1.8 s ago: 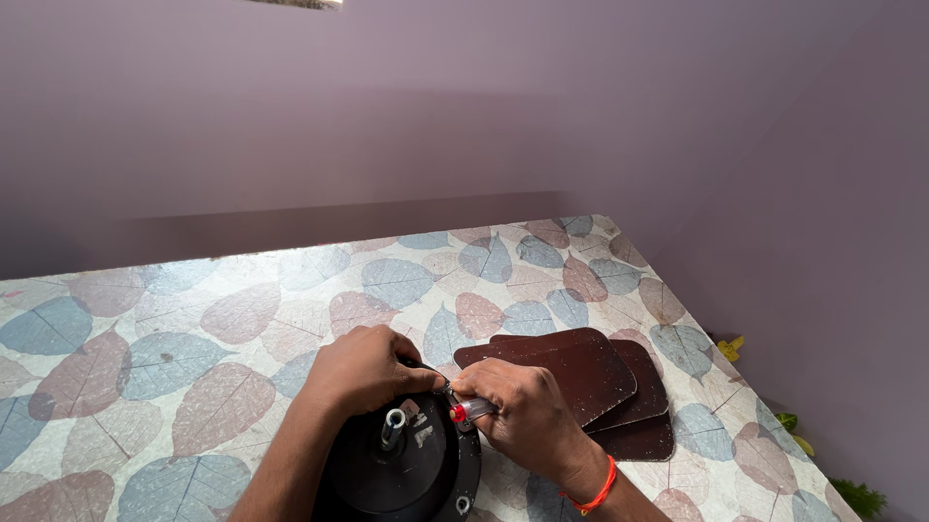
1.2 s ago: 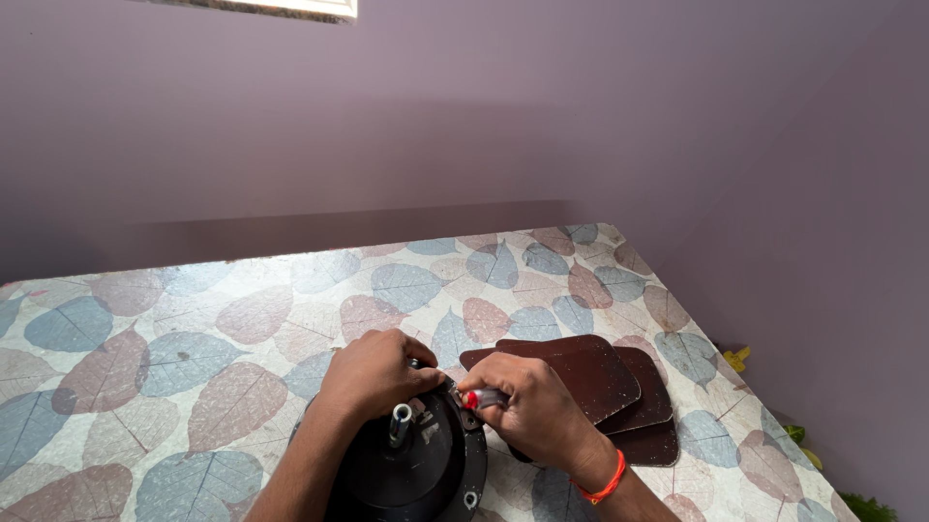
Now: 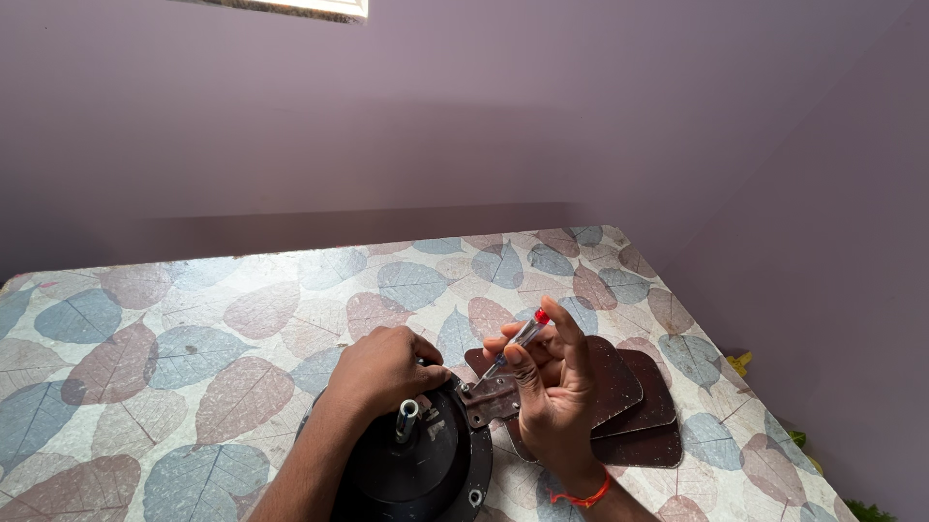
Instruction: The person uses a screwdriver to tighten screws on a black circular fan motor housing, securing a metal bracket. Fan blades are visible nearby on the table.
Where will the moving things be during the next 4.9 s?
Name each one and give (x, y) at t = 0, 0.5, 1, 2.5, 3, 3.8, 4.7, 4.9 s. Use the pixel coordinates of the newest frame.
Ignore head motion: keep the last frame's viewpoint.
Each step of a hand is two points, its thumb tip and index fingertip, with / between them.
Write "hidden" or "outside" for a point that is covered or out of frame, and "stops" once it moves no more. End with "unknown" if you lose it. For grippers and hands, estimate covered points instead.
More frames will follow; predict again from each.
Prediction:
clear screwdriver with red cap: (514, 345) (494, 343) (493, 340) (496, 346) (489, 343) (492, 340) (493, 346) (494, 349)
left hand: (444, 377)/(433, 371) (445, 375)/(437, 372) (421, 379)/(403, 369) stops
right hand: (512, 357)/(541, 303) (499, 356)/(513, 301) (482, 353)/(501, 303) (477, 361)/(512, 300) (476, 362)/(503, 297) (476, 362)/(501, 297) (492, 357)/(507, 305) (483, 360)/(507, 307)

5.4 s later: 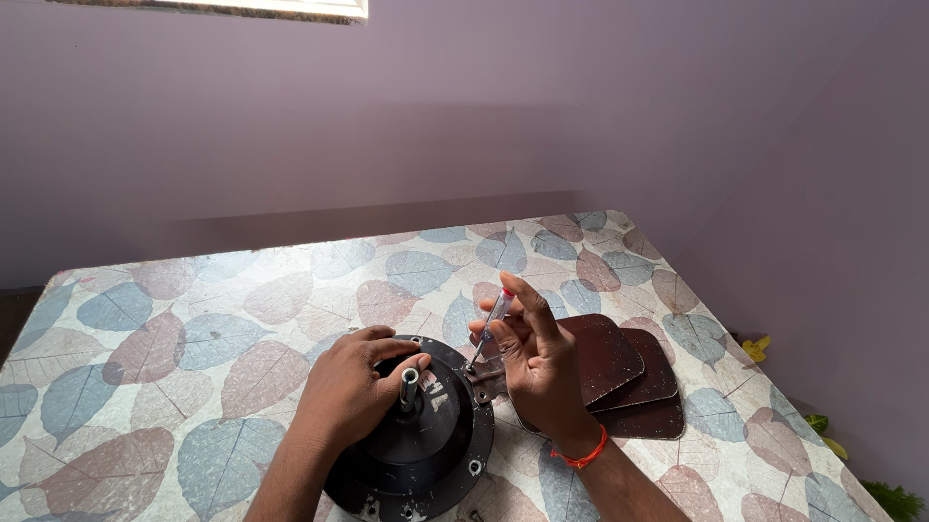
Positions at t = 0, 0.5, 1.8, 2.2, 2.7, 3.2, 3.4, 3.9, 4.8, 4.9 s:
left hand: (426, 363)/(412, 354) (428, 362)/(414, 354) (429, 362)/(414, 355) (430, 361)/(415, 354) (429, 362)/(414, 354) (429, 362)/(415, 355) (429, 363)/(416, 355) (432, 362)/(415, 355) (445, 443)/(426, 358) (445, 440)/(426, 358)
right hand: (493, 328)/(503, 277) (487, 330)/(514, 279) (504, 326)/(504, 282) (494, 333)/(507, 287) (497, 328)/(524, 281) (485, 329)/(509, 274) (479, 334)/(508, 276) (473, 337)/(487, 281) (478, 332)/(486, 277) (477, 335)/(493, 274)

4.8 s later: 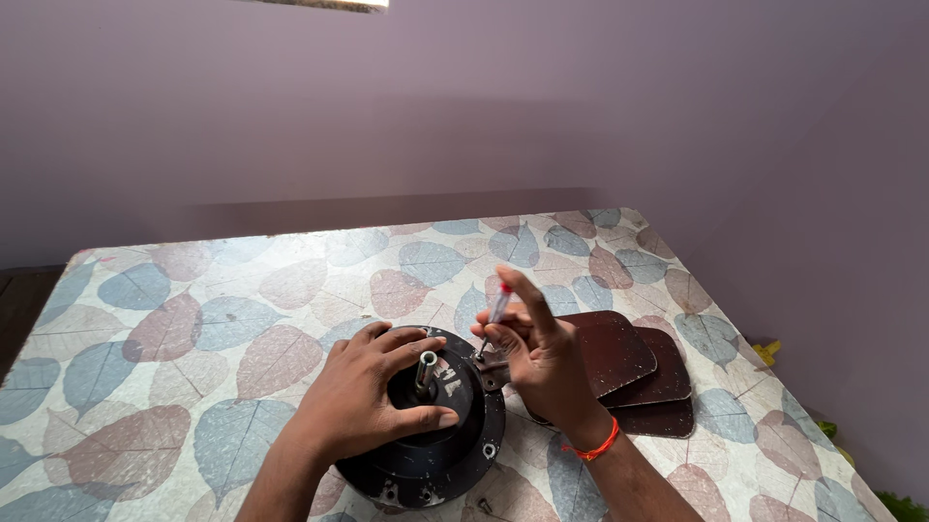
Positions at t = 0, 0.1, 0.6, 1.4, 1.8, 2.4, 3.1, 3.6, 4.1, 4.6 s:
clear screwdriver with red cap: (496, 312) (499, 310) (502, 305) (511, 308) (507, 305) (495, 313) (518, 312) (521, 312) (509, 309) (507, 311)
right hand: (490, 324)/(501, 269) (489, 327)/(508, 267) (493, 327)/(513, 258) (503, 319)/(523, 268) (502, 322)/(521, 269) (485, 322)/(504, 275) (503, 316)/(522, 271) (507, 319)/(528, 266) (505, 318)/(512, 264) (495, 318)/(504, 273)

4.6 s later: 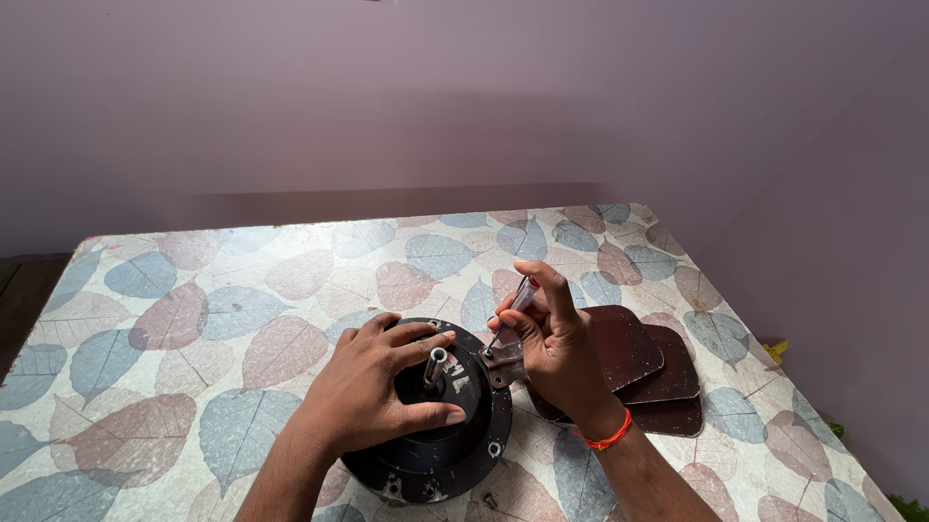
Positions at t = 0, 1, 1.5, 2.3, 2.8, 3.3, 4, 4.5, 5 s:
right hand: (506, 311)/(517, 266) (503, 307)/(524, 261) (503, 311)/(507, 259) (503, 309)/(513, 265) (511, 302)/(530, 261) (518, 309)/(534, 260) (517, 316)/(520, 270) (509, 314)/(527, 270) (518, 312)/(541, 262)

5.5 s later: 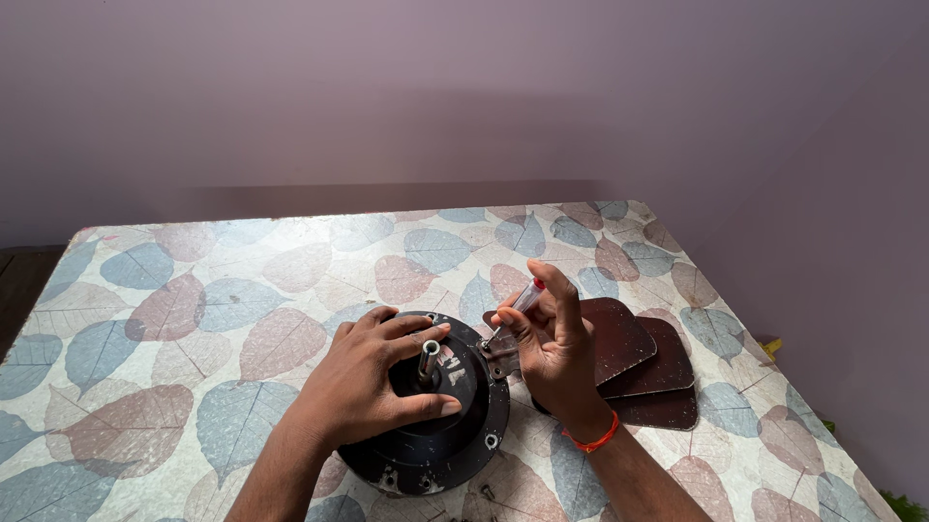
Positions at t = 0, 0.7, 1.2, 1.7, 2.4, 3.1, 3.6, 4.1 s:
right hand: (505, 312)/(530, 262) (495, 320)/(524, 264) (509, 302)/(533, 248) (518, 292)/(533, 244) (502, 295)/(520, 239) (515, 300)/(525, 244) (511, 306)/(519, 252) (511, 306)/(533, 255)

